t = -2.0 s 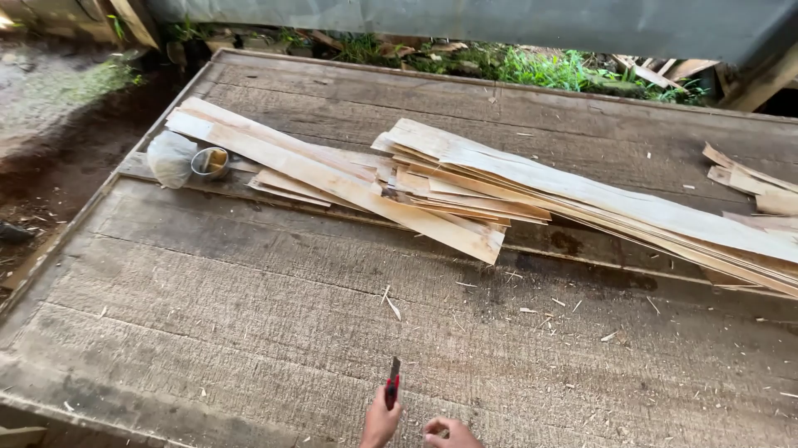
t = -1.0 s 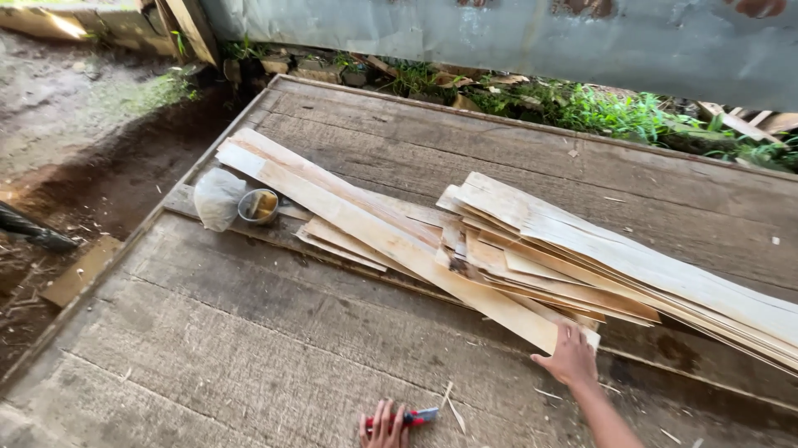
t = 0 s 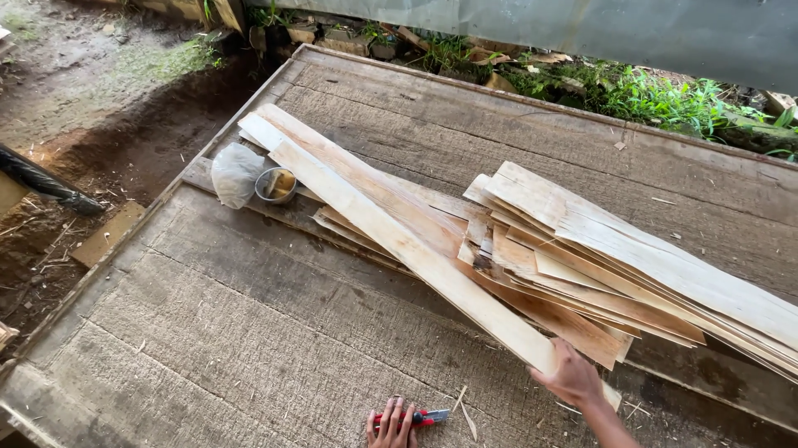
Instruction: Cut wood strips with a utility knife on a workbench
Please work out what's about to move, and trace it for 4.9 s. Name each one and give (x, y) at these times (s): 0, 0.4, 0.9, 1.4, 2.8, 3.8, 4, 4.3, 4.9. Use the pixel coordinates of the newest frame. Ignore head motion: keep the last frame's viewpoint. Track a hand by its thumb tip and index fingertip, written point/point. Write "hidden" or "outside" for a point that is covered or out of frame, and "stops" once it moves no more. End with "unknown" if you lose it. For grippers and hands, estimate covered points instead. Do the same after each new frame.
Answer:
red utility knife: (416, 418) (415, 418) (416, 417) (414, 417) (408, 410) outside outside outside outside
narrow cream wood strip: (411, 249) (408, 252) (407, 250) (426, 197) (499, 198) stops
long white wood strip: hidden hidden hidden (400, 252) (417, 249) outside outside outside outside
left hand: (412, 425)/(413, 404) (412, 428)/(413, 403) (413, 431)/(412, 404) (411, 430)/(412, 404) (402, 424)/(410, 405) outside outside outside outside
right hand: (527, 369)/(552, 337) (523, 371)/(542, 338) (525, 369)/(548, 340) (548, 350)/(575, 321) (531, 423)/(552, 389) outside outside outside outside

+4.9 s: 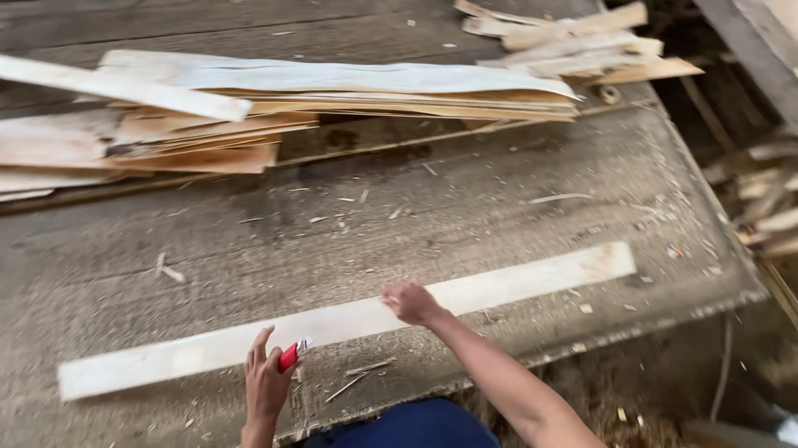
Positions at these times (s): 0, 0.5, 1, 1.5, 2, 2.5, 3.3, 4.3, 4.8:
red utility knife: (291, 356) (334, 358) (364, 354) (232, 380) (206, 397) (216, 419) (299, 391) (293, 410) (280, 412)
long white wood strip: (362, 319) (372, 340) (392, 338) (459, 337) (481, 350) (476, 358) (545, 344) (541, 346) (538, 349)
left hand: (304, 362)/(285, 362) (326, 370)/(325, 360) (362, 367)/(353, 360) (248, 381)/(231, 392) (224, 403)/(206, 406) (240, 426)/(224, 417) (316, 410)/(298, 388) (311, 416)/(303, 417) (305, 420)/(292, 429)
right hand: (382, 299)/(380, 299) (393, 334)/(392, 310) (412, 355)/(405, 315) (461, 351)/(454, 319) (485, 375)/(474, 333) (448, 381)/(447, 343) (416, 396)/(408, 361) (440, 378)/(435, 354) (445, 383)/(437, 354)

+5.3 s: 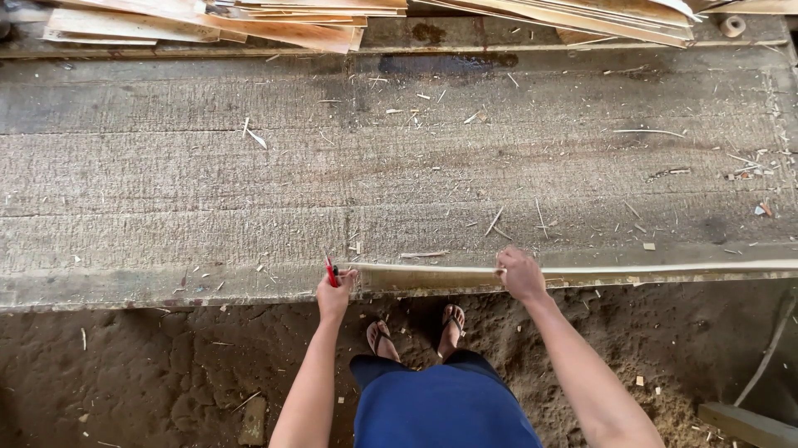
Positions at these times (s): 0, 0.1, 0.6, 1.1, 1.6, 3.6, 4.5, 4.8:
red utility knife: (332, 274) (330, 272) (343, 270) (340, 270) (341, 274) (309, 276) (212, 167) (210, 170)
left hand: (358, 275)/(351, 280) (357, 272)/(349, 275) (364, 277)/(351, 281) (361, 277)/(351, 282) (362, 280)/(355, 280) (306, 292)/(314, 278) (201, 187)/(198, 167) (209, 187)/(197, 167)
right hand: (501, 272)/(502, 270) (503, 276)/(500, 274) (495, 269)/(495, 256) (517, 281)/(514, 249) (525, 262)/(531, 251) (391, 209)/(394, 181) (324, 102)/(324, 103) (281, 58)/(288, 43)

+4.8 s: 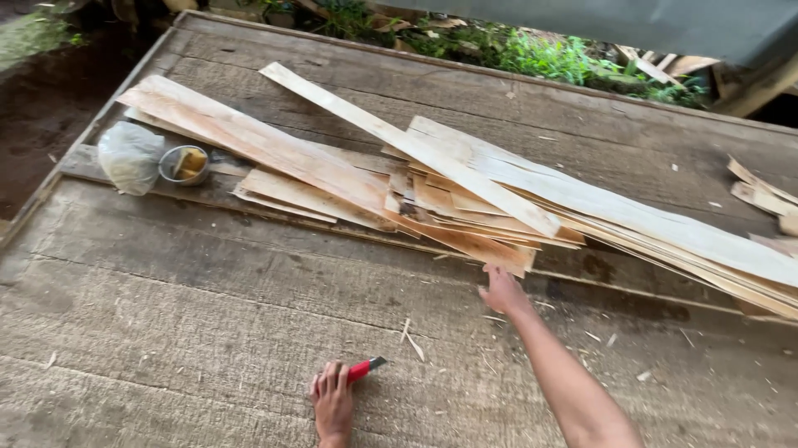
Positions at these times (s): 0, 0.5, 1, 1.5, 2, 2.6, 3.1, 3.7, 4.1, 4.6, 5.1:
red utility knife: (360, 370) (361, 371) (358, 371) (359, 372) (359, 371) (360, 372) (359, 371) (356, 366) (328, 372) outside outside
reddish mottled wood strip: (318, 168) (318, 168) (320, 175) (334, 184) (331, 134) (412, 120) (548, 344) stops
pale pink wood strip with knot: hidden hidden hidden (332, 174) (332, 174) (332, 174) (319, 174) (343, 192) (353, 245) (256, 447) outside
left hand: (353, 387)/(349, 366) (354, 383)/(350, 365) (353, 383)/(350, 366) (353, 385)/(349, 365) (353, 384)/(349, 366) (354, 386)/(349, 366) (353, 384)/(348, 364) (353, 379)/(348, 363) (340, 382)/(338, 366) outside outside
right hand: (479, 289)/(484, 271) (496, 263)/(497, 236) (477, 275)/(487, 250) (468, 284)/(471, 293) (471, 271)/(476, 258) (469, 215)/(478, 206) (429, 290)/(442, 268) (448, 339)/(468, 315) (491, 427)/(512, 390) outside outside

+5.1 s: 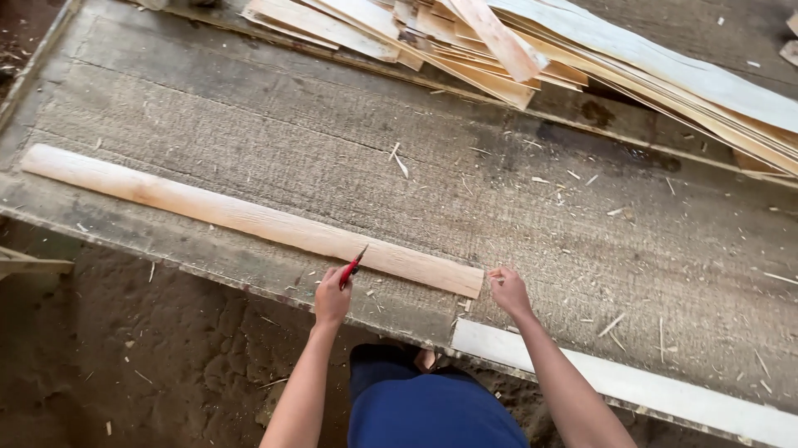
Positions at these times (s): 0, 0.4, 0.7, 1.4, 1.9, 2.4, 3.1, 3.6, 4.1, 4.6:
red utility knife: (350, 269) (370, 265) (374, 265) (385, 290) (338, 281) (338, 283) (339, 281) (335, 282) (349, 252) (368, 229)
pale pink wood strip with knot: (256, 220) (258, 221) (262, 226) (247, 255) (193, 253) (188, 253) (200, 252) (196, 254) (205, 237) (225, 197)
left hand: (351, 278)/(352, 269) (365, 285)/(366, 263) (372, 280)/(371, 265) (374, 300)/(369, 287) (332, 301)/(326, 286) (329, 305)/(326, 289) (328, 303)/(325, 286) (328, 304)/(322, 288) (341, 271)/(338, 260) (374, 247)/(367, 243)
right hand: (490, 281)/(487, 275) (476, 292)/(483, 284) (478, 284)/(484, 286) (476, 301)/(474, 300) (431, 308)/(431, 308) (432, 322)/(430, 317) (465, 331)/(456, 324) (423, 329)/(426, 321) (435, 291)/(447, 288) (451, 231)/(460, 225)

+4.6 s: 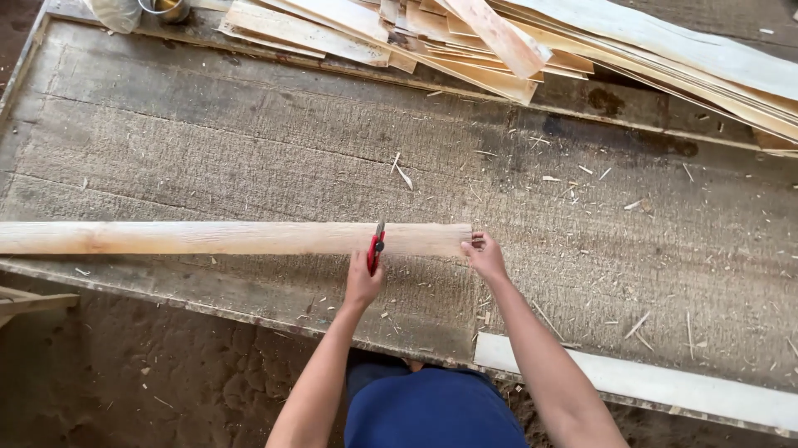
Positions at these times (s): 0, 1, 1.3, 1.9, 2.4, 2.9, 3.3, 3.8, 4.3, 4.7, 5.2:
red utility knife: (375, 249) (458, 213) (439, 208) (418, 197) (415, 198) (414, 199) (415, 201) (418, 210) (419, 231) (424, 204) (376, 83)
pale pink wood strip with knot: (224, 238) (242, 203) (248, 203) (248, 203) (248, 203) (248, 203) (248, 203) (248, 203) (248, 203) (238, 201) (219, 193)
left hand: (384, 268)/(376, 264) (396, 221)/(405, 205) (395, 227)/(407, 207) (391, 229)/(406, 208) (391, 230)/(405, 209) (389, 231)/(405, 210) (389, 229)/(403, 205) (391, 226)/(404, 206) (394, 223)/(403, 205) (387, 204)/(392, 194) (321, 175)/(310, 156)
right hand: (462, 245)/(471, 237) (447, 222)/(451, 227) (435, 217)/(437, 225) (410, 214)/(418, 218) (406, 213)/(415, 218) (406, 214)/(414, 220) (407, 216)/(414, 222) (410, 223)/(416, 231) (409, 245)/(416, 252) (419, 211)/(421, 224) (385, 92)/(381, 87)

